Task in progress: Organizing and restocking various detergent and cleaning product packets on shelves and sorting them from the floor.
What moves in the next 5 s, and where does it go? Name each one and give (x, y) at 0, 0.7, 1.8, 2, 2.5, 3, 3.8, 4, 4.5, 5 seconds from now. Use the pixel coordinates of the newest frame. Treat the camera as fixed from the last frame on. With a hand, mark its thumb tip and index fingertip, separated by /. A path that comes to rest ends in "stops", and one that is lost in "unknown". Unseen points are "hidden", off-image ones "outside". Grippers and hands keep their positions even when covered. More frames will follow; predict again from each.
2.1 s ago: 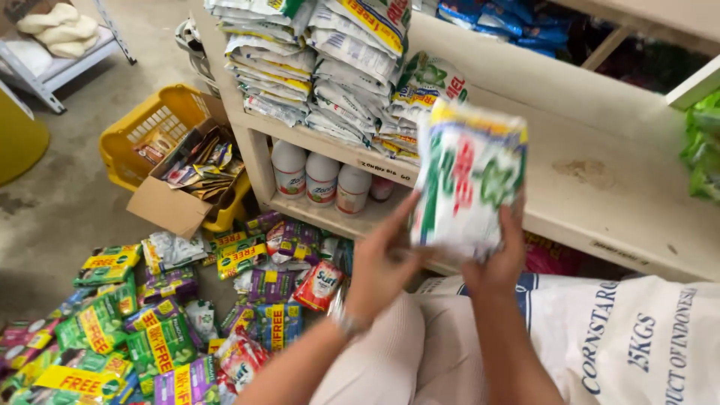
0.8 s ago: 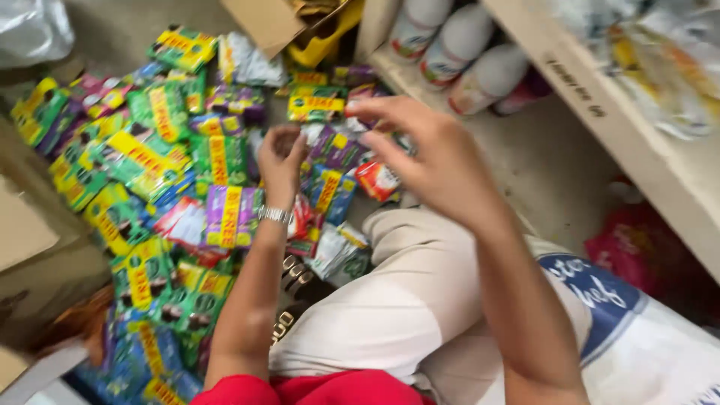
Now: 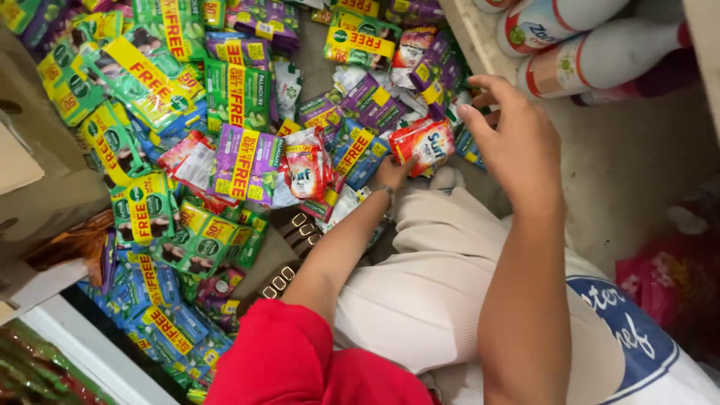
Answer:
red and white Surf sachet bundle: (422, 144) (328, 88) (303, 83) stops
white Ariel detergent sachet bundle: hidden (445, 126) (430, 131) (457, 112) (489, 208) (615, 207) (637, 207) (617, 213) outside outside
left hand: (416, 157)/(398, 156) (316, 111)/(325, 99) (399, 139)/(394, 137) (396, 127)/(395, 112) (383, 125)/(411, 99) (400, 136)/(386, 90) (467, 163)/(438, 114) (459, 186)/(430, 129) (430, 188)/(400, 123) (366, 139)/(394, 107)
right hand: (461, 112)/(472, 81) (477, 96)/(492, 63) (509, 83)/(525, 50) (511, 92)/(525, 68) (466, 123)/(490, 75) (500, 101)/(540, 69) (564, 78)/(554, 95) (582, 84)/(563, 91) (498, 148)/(534, 66) (554, 54)/(454, 64)

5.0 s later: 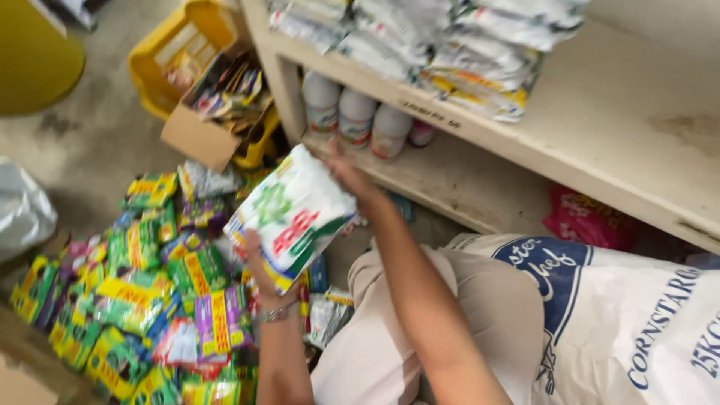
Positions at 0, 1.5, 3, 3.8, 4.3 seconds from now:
white Ariel detergent sachet bundle: (290, 216) outside outside hidden hidden
left hand: (256, 228)/(271, 205) (473, 67)/(452, 9) unknown
right hand: (329, 140)/(298, 168) outside outside (301, 228)/(291, 208) (291, 241)/(274, 219)

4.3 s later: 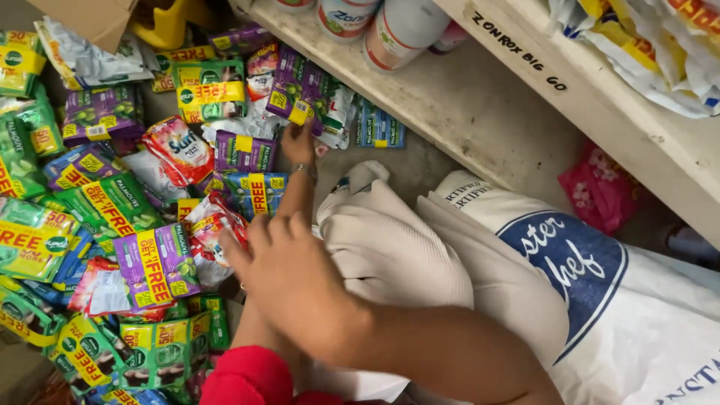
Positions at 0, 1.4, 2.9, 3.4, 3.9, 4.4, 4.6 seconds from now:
purple Palmolive sachet pack: (300, 90) hidden (270, 129) stops
white Ariel detergent sachet bundle: (335, 116) (343, 146) (555, 155) (621, 207) outside outside outside
left hand: (308, 118)/(299, 118) (305, 176)/(329, 183) (393, 85)/(405, 39) (593, 184)/(543, 143) (663, 239)/(630, 98) outside outside
right hand: (262, 265)/(230, 224) (288, 220)/(266, 170) (541, 237)/(652, 146) (588, 195)/(645, 133) outside (662, 210)/outside outside

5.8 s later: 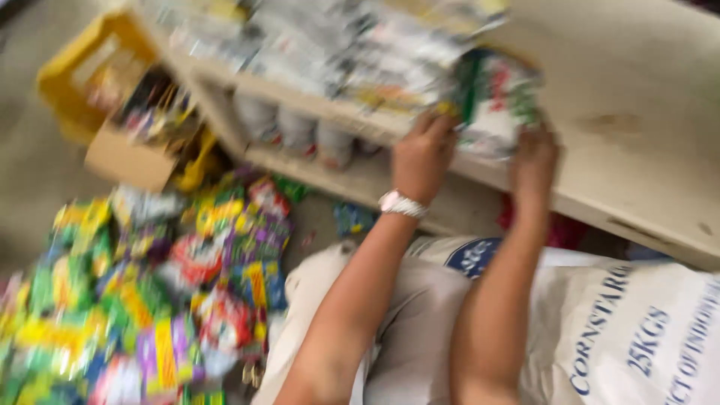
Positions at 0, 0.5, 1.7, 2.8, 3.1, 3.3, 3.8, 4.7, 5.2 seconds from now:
white Ariel detergent sachet bundle: (495, 101) hidden hidden (557, 130) stops
white Ariel detergent sachet bundle: hidden (204, 392) (283, 345) (420, 217) (497, 212) (492, 217) (476, 242) (445, 255) (447, 264)
left hand: (453, 132)/(455, 123) (321, 182)/(321, 172) (296, 355)/(297, 330) (402, 260)/(336, 143) (441, 231)/(420, 170) (429, 235)/(409, 180) (423, 223)/(404, 171) (411, 223)/(409, 218) (433, 241)/(433, 229)
right hand: (528, 129)/(535, 115) (336, 196)/(333, 183) (268, 307)/(261, 284) (442, 223)/(495, 142) (541, 250)/(604, 138) (521, 230)/(555, 134) (470, 241)/(500, 194) (437, 238)/(437, 183) (432, 205)/(430, 202)

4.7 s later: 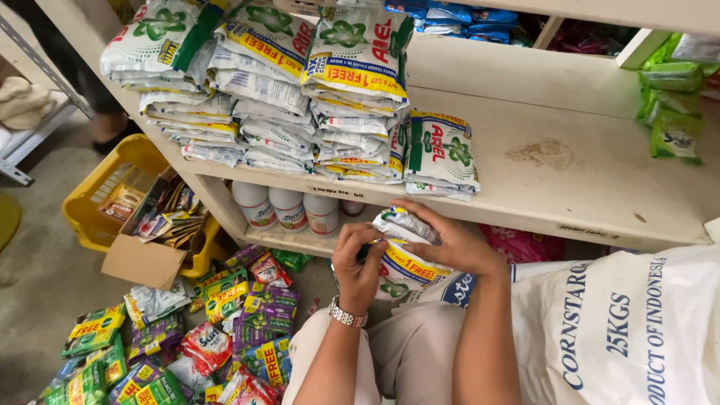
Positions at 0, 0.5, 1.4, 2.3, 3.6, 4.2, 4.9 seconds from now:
white Ariel detergent sachet bundle: (405, 256) (415, 269) (366, 233) (469, 155) (423, 114) (449, 117) (449, 117)
left hand: (383, 243)/(379, 238) (403, 254)/(400, 244) (343, 224)/(331, 210) (434, 215)/(401, 175) (408, 164)/(402, 142) (324, 251)/(322, 234) (286, 369)/(284, 357)
right hand: (405, 250)/(396, 207) (400, 228)/(400, 226) (366, 227)/(385, 184) (469, 187)/(472, 161) (480, 123)/(482, 107) (441, 178)/(439, 157) (281, 341)/(269, 325)

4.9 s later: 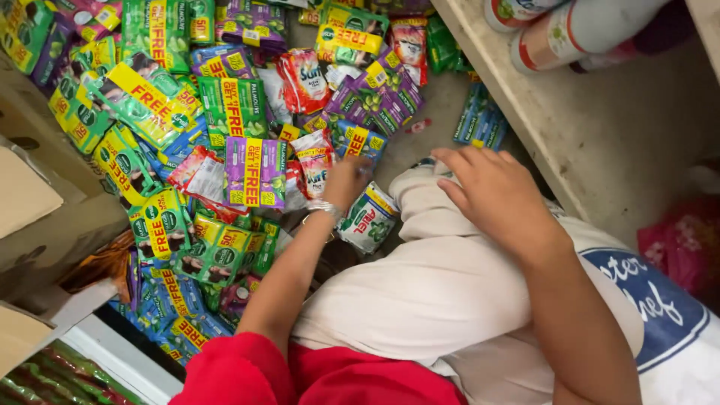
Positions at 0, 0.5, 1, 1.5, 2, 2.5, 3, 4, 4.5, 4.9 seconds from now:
left hand: (367, 174)/(372, 163) (361, 218)/(363, 212) (438, 205)/(425, 173) unknown
right hand: (437, 187)/(434, 155) (448, 178)/(446, 147) (605, 228)/(661, 115) outside outside outside outside outside outside outside

